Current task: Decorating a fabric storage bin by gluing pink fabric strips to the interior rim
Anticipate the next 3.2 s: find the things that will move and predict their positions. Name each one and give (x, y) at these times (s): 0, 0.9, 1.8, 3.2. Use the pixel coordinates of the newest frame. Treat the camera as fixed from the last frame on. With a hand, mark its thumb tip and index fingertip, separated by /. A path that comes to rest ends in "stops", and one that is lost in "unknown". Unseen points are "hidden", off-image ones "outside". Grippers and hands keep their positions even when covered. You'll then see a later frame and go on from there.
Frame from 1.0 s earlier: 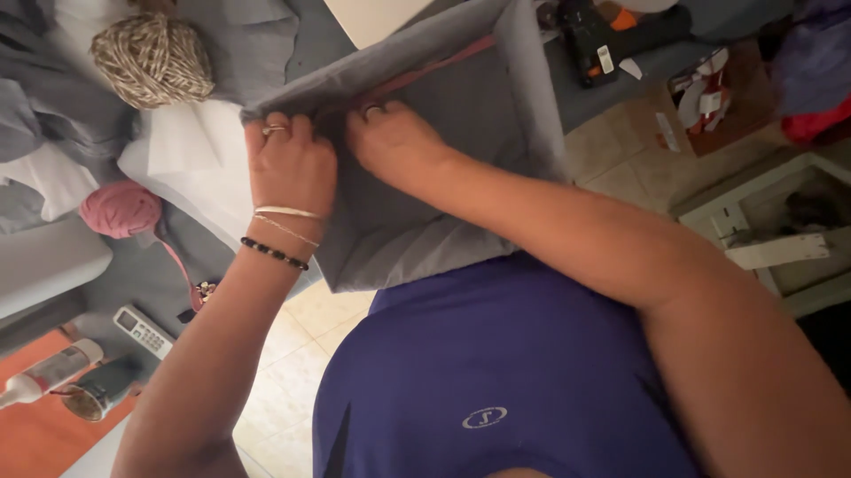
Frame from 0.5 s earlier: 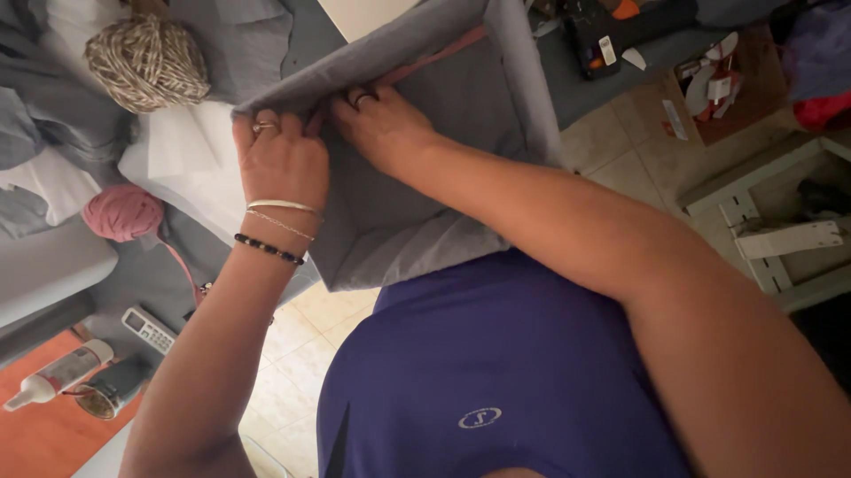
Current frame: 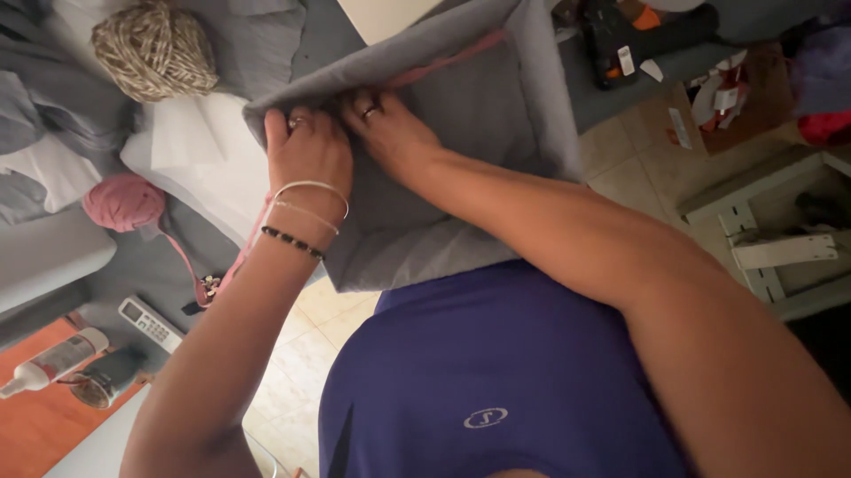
pink fabric strip: (386, 88) (369, 95) (359, 95) (353, 103)
right hand: (366, 134)/(335, 100) (372, 145)/(365, 126) (371, 145)/(367, 137) (409, 132)/(400, 116)

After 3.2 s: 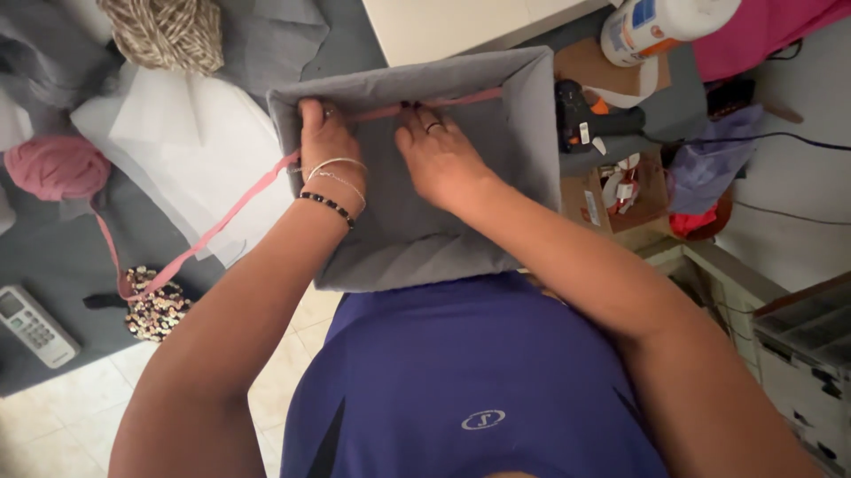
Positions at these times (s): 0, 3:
gray fabric storage bin: (419, 170) (26, 332)
pink fabric strip: (362, 116) (36, 300)
left hand: (349, 144)/(339, 137) outside
right hand: (413, 150)/(405, 136) (33, 335)/(67, 310)

